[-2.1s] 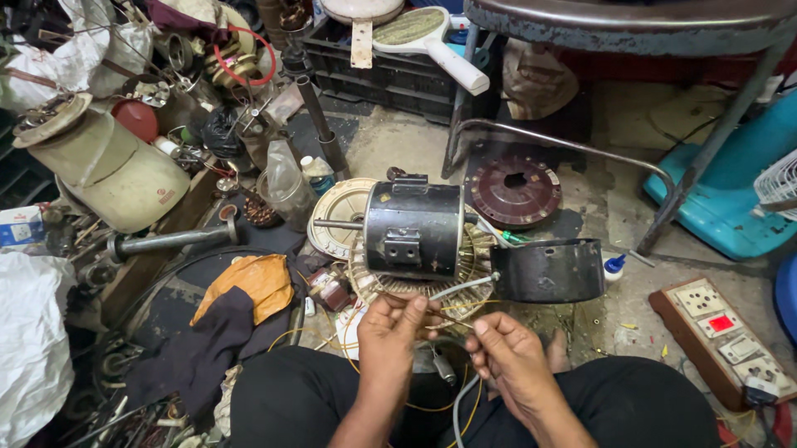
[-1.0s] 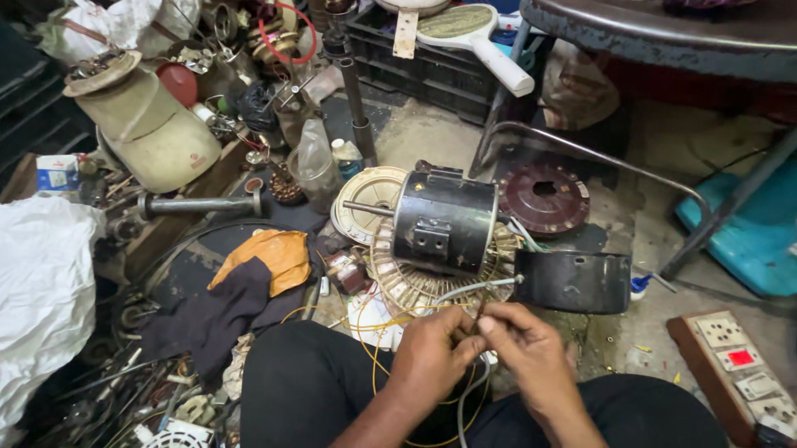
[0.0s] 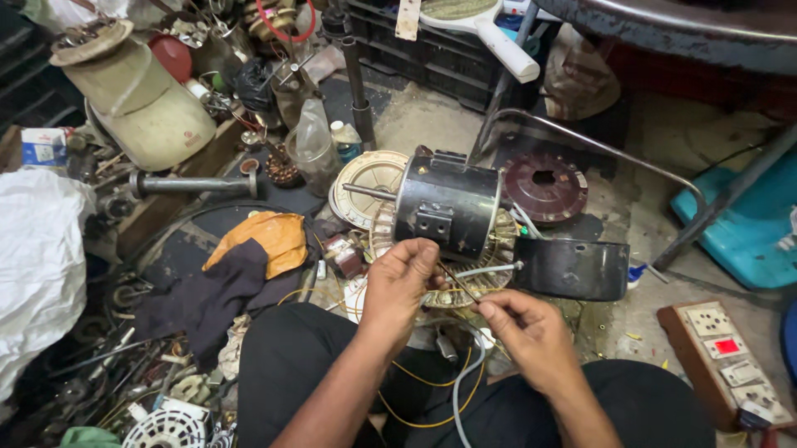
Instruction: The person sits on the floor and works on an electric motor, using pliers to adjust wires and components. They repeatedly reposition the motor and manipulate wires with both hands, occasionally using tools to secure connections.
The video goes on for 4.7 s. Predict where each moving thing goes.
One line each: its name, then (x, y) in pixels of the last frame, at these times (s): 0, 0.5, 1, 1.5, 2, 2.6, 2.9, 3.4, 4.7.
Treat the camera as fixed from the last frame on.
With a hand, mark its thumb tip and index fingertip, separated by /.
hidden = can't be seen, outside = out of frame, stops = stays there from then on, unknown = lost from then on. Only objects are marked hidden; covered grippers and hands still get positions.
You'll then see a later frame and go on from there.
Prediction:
black cylindrical electric motor: (446, 207) (446, 207) (447, 203) (477, 210) (476, 208) (448, 209) stops
long thin metal bolt: (457, 281) (443, 266) (340, 157) (389, 156) (399, 154) hidden hidden hidden hidden
left hand: (434, 252)/(441, 256) (458, 283)/(473, 281) (346, 154)/(319, 146) (384, 152)/(345, 138) (375, 147)/(372, 137) (419, 147)/(418, 164) (413, 154)/(405, 168) (424, 166)/(403, 161) (425, 166)/(407, 163)
right hand: (486, 310)/(478, 307) (475, 293)/(466, 300) (524, 170)/(524, 176) (532, 151)/(546, 162) (534, 149)/(546, 161) (524, 148)/(528, 159) (555, 162)/(552, 171) (515, 185)/(519, 174) (584, 172)/(576, 168)

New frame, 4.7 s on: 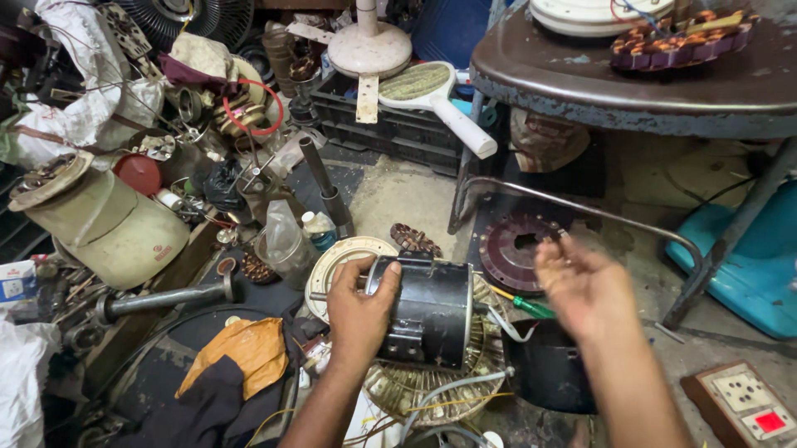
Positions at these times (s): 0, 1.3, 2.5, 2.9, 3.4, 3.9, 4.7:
black cylindrical electric motor: (420, 311) (425, 312) (424, 312) (427, 311) (427, 313) (406, 315) (389, 311)
left hand: (394, 266)/(376, 261) (397, 267)/(377, 263) (398, 268)/(377, 263) (400, 267)/(378, 262) (397, 268)/(376, 265) (366, 270)/(358, 267) (347, 272)/(343, 268)
right hand: (567, 242)/(557, 238) (496, 262)/(495, 264) (490, 276)/(479, 238) (479, 255)/(475, 244) (476, 256)/(472, 245) (463, 253)/(473, 246) outside/(676, 447)

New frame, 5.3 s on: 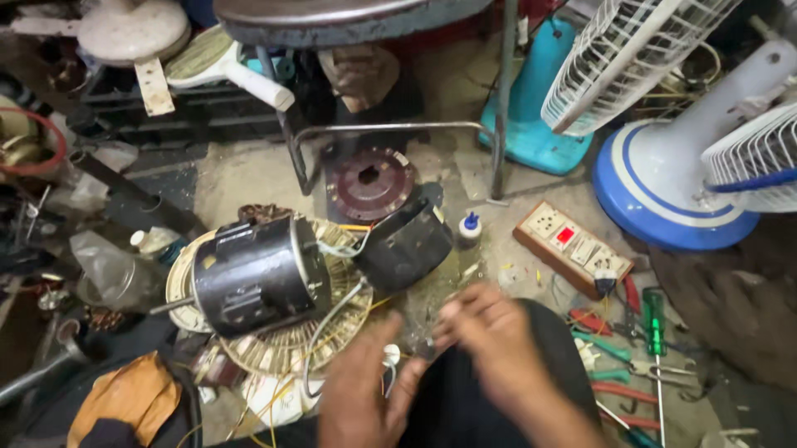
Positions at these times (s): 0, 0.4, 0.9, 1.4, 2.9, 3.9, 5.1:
long thin metal bolt: (431, 340) (357, 411) (356, 374) (338, 357) (321, 330) (295, 329) (205, 324)
left hand: (389, 362)/(375, 333) (337, 423)/(334, 409) (309, 378)/(320, 355) (302, 357)/(305, 351) (306, 333)/(308, 314) (298, 332)/(303, 318) (199, 309)/(191, 305)
right hand: (456, 308)/(457, 305) (385, 373)/(393, 400) (397, 356)/(394, 377) (372, 344)/(367, 355) (358, 320)/(354, 329) (348, 328)/(344, 336) (282, 188)/(289, 191)

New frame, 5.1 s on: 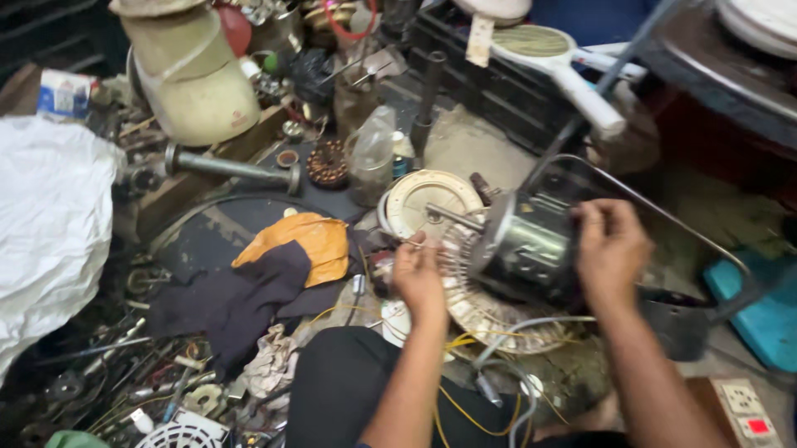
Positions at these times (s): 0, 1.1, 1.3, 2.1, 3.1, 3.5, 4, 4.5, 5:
black cylindrical electric motor: (533, 249) (554, 245) (545, 241) (534, 246) (511, 246) (479, 239) (482, 240) (494, 243) (498, 243)
long thin metal bolt: (421, 245) (451, 251) (451, 254) hidden hidden hidden hidden hidden hidden
left hand: (430, 232)/(421, 223) (466, 244)/(459, 241) (449, 250)/(452, 254) (458, 250)/(448, 258) (453, 264)/(451, 256) (440, 284)/(435, 261) (440, 277)/(432, 271) (446, 279)/(437, 269) (448, 279)/(437, 269)
right hand: (589, 202)/(587, 207) (620, 190)/(620, 198) (610, 188)/(611, 198) (590, 191)/(589, 199) (626, 321)/(615, 327) (549, 332)/(543, 327) (528, 308)/(529, 303) (528, 302)/(527, 295) (529, 309)/(527, 305)

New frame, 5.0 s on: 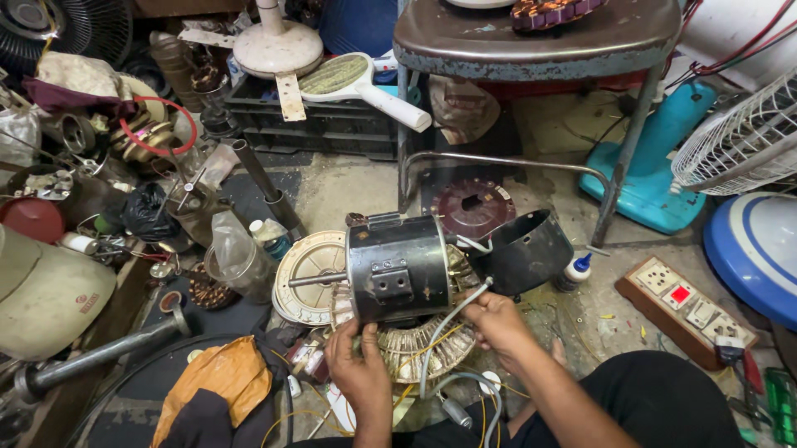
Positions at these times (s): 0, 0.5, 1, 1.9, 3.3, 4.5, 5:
right hand: (459, 306)/(457, 302) (457, 307)/(451, 295) (478, 305)/(467, 297) (456, 312)/(453, 295) (467, 297)/(465, 309) (473, 318)/(474, 289) (469, 317)/(471, 287)

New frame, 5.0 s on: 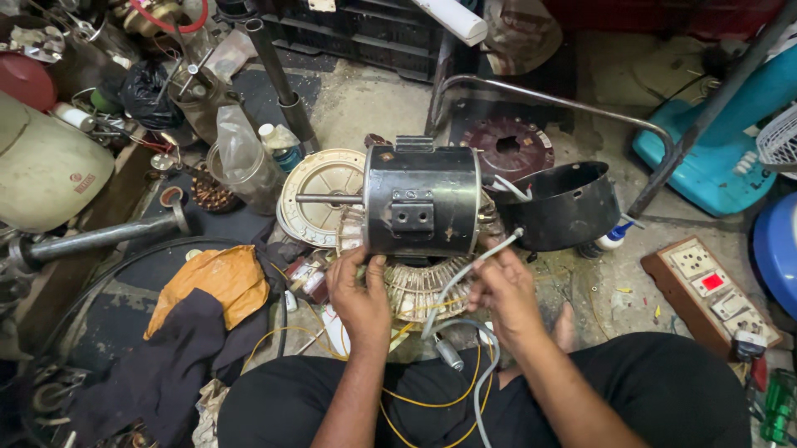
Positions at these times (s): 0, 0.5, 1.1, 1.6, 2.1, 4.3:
black cylindrical electric motor: (421, 200) (421, 199) (419, 199) (418, 199) (438, 191) (417, 208)
left hand: (379, 258)/(367, 252) (379, 258)/(367, 252) (380, 256)/(365, 249) (449, 257)/(352, 227) (467, 228)/(366, 175) (419, 218)/(334, 170)
right hand: (480, 264)/(488, 234) (486, 253)/(483, 243) (475, 244)/(470, 264) (471, 244)/(470, 257) (469, 252)/(470, 273) (712, 382)/(756, 353)

